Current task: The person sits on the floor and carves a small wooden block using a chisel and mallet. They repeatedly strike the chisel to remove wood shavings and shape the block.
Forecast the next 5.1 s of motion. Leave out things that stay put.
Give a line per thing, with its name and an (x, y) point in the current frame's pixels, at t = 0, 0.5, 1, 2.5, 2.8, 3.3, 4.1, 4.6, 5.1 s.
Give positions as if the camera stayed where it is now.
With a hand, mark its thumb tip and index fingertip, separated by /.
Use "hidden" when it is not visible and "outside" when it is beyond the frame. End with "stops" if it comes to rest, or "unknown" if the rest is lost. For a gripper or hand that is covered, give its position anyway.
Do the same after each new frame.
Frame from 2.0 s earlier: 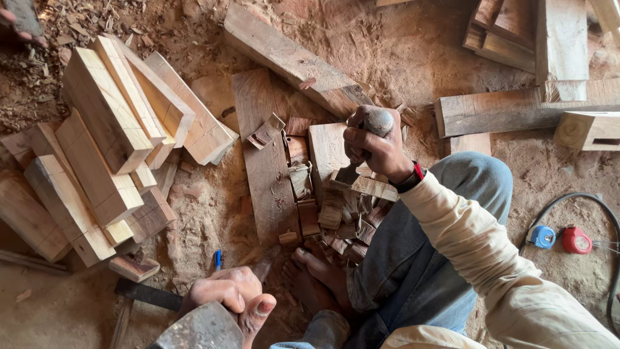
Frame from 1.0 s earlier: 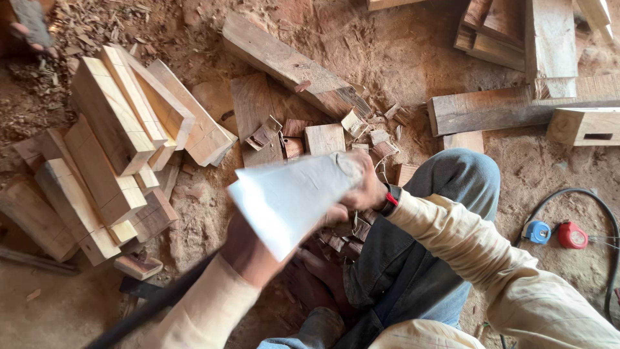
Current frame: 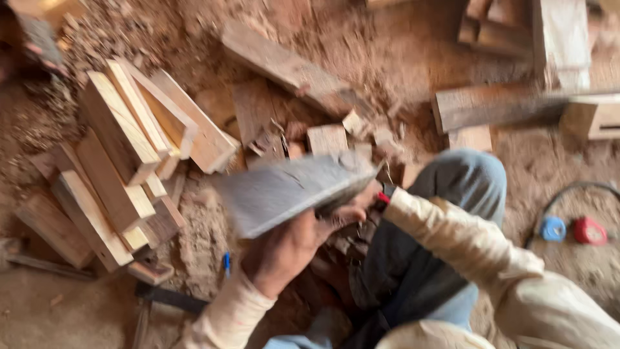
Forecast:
steel-headed adze hammer: (291, 190) (286, 184) (277, 216) (186, 256) (209, 276) (266, 188) (267, 236) (203, 263) (181, 268)
wooden-handled chisel: hidden hidden hidden (363, 160) (343, 178) (344, 169) (363, 153) (375, 142) (381, 153)
left hand: (347, 219)/(321, 169) (358, 218)/(347, 172) (344, 230)/(316, 188) (283, 253)/(270, 221) (318, 242)/(285, 205) (328, 216)/(289, 165) (358, 235)/(327, 188) (305, 246)/(283, 203) (274, 260)/(270, 221)
right hand: (325, 198)/(320, 177) (325, 198)/(324, 179) (326, 196)/(328, 181) (338, 160)/(341, 166) (322, 186)/(327, 186) (334, 190)/(332, 152) (328, 186)/(328, 173) (318, 160)/(328, 151) (324, 182)/(330, 171)

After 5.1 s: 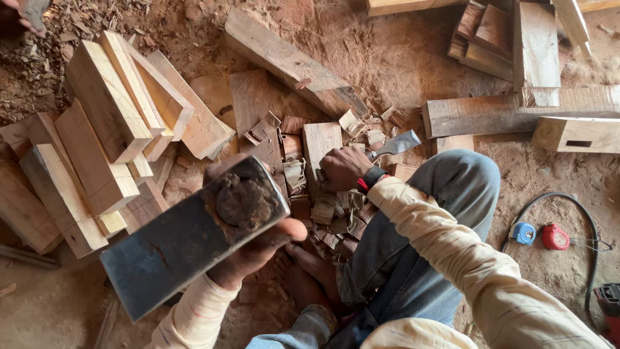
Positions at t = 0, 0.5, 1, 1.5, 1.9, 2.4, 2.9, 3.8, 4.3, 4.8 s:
steel-headed adze hammer: (197, 238) (190, 228) (172, 203) (194, 225) (201, 202) (240, 153) (241, 184) (288, 171) (284, 157) (191, 222)
wooden-handled chisel: (378, 153) (353, 134) (349, 145) (343, 155) (344, 158) (346, 164) (336, 174) hidden hidden (361, 134)
left hand: (291, 233)/(283, 200) (195, 208)/(249, 193) (265, 200)/(233, 150) (290, 202)/(272, 171) (301, 201)/(289, 173) (331, 170)/(329, 153) (315, 194)/(311, 184) (314, 194)/(306, 191) (305, 180)/(300, 165) (282, 180)/(258, 177)
right hand: (321, 179)/(328, 168) (334, 152)/(335, 121) (324, 155)/(334, 152) (327, 168)/(331, 163) (327, 173)/(330, 166) (331, 181)/(331, 163) (324, 191)/(325, 154) (322, 193)/(321, 155) (324, 178)/(319, 153) (336, 136)/(347, 134)

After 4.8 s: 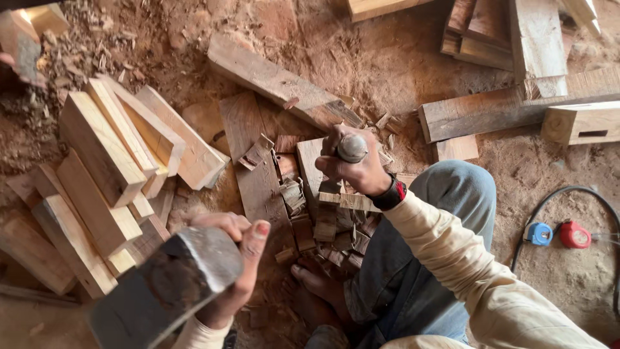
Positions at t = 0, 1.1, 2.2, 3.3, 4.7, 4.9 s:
steel-headed adze hammer: (170, 286) (170, 251) (184, 270) (240, 238) (189, 316) (189, 317)
wooden-handled chisel: (348, 157) (330, 186) (323, 200) (331, 196) (366, 168) (322, 174)
left hand: (262, 225)/(237, 225) (239, 251)/(231, 251) (312, 230)/(307, 215) (311, 232)/(304, 214) (282, 253)/(255, 249) (284, 261)/(263, 252)
right hand: (322, 162)/(334, 159) (316, 204)/(323, 190) (319, 219)/(318, 204) (329, 215)/(323, 202) (320, 201)/(321, 192) (308, 187)/(315, 178)

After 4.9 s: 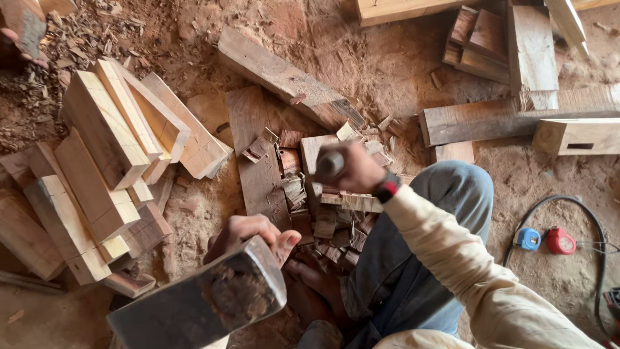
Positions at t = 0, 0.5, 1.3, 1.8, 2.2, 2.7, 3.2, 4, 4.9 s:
steel-headed adze hammer: (203, 299) (187, 287) (208, 292) (275, 248) (292, 290) (275, 268) (311, 228) (265, 267) (286, 251)
wooden-handled chisel: (329, 167) (357, 166) (349, 170) (340, 193) (334, 205) hidden hidden hidden hidden
left hand: (298, 246)/(277, 237) (282, 231)/(254, 250) (292, 247)/(276, 248) (301, 250)/(287, 243) (321, 231)/(315, 215) (329, 220)/(325, 202) (327, 216)/(324, 199) (325, 228)/(323, 212) (327, 231)/(327, 211)
right hand: (315, 179)/(322, 170) (335, 177)/(344, 174) (323, 183)/(333, 179) (332, 216)/(323, 186) (325, 213)/(325, 197) (329, 223)/(326, 195) (336, 220)/(324, 182) (337, 214)/(329, 185) (335, 211)/(331, 190)

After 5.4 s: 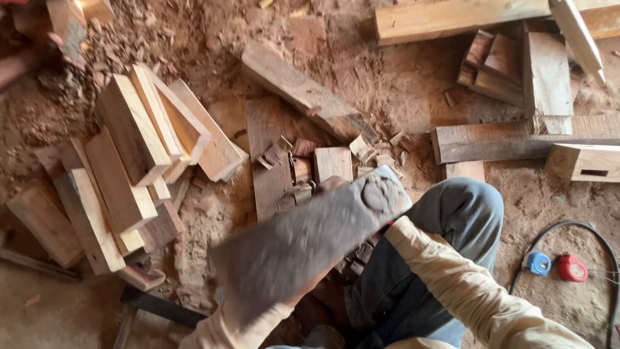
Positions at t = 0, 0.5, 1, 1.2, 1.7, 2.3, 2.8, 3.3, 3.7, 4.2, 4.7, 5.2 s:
steel-headed adze hammer: (305, 238) (307, 239) (268, 245) (223, 276) (190, 315) (197, 327) (183, 337) (193, 327) (188, 312) (196, 322) (192, 311) (283, 218)
wooden-handled chisel: hidden hidden (397, 168) (365, 185) (394, 180) (355, 193) (358, 196) (344, 167) (361, 182) (354, 187) (343, 204) (337, 209)
left hand: (329, 229)/(331, 217) (321, 236)/(323, 219) (266, 228)/(275, 220) (241, 226)/(255, 214) (236, 257)/(250, 236) (285, 284)/(267, 268) (272, 262)/(250, 277) (280, 264)/(260, 263) (274, 253)/(249, 251) (279, 260)/(255, 257) (283, 271)/(258, 258) (322, 226)/(314, 215)
right hand: (350, 210)/(351, 195) (349, 207)/(353, 197) (394, 155)/(399, 157) (350, 184)/(351, 173) (352, 219)/(342, 176) (354, 221)/(349, 208) (356, 217)/(352, 209) (335, 180)/(342, 168) (335, 193)/(346, 172) (330, 194)/(338, 192) (320, 217)/(328, 212) (329, 228)/(321, 196)

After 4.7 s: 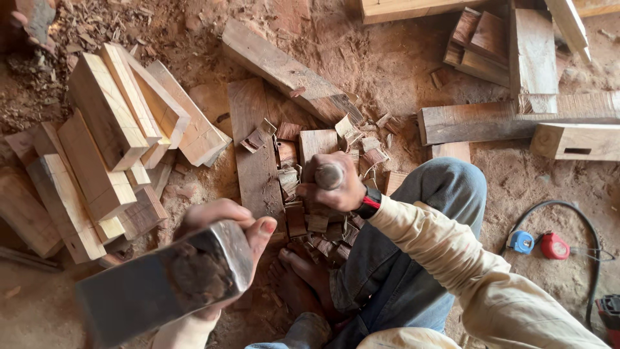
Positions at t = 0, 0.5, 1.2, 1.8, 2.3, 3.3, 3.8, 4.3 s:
steel-headed adze hammer: (165, 283) (265, 190) (163, 262) (262, 228) (181, 286) (181, 280) (240, 211) (196, 222)
wooden-handled chisel: (328, 176) (324, 184) (319, 192) (332, 178) (349, 161) (336, 179) (330, 183) (325, 186)
left hand: (263, 242)/(237, 229) (306, 198)/(298, 187) (294, 224)/(289, 207) (295, 204)/(301, 192) (277, 229)/(266, 201) (290, 253)/(282, 231) (316, 220)/(311, 201) (303, 224)/(307, 195)
right hand: (305, 191)/(313, 185) (315, 203)/(307, 170) (315, 213)/(312, 172) (315, 219)/(309, 175) (326, 162)/(337, 163) (322, 195)/(317, 180) (316, 210)/(310, 172) (315, 209)/(314, 168)

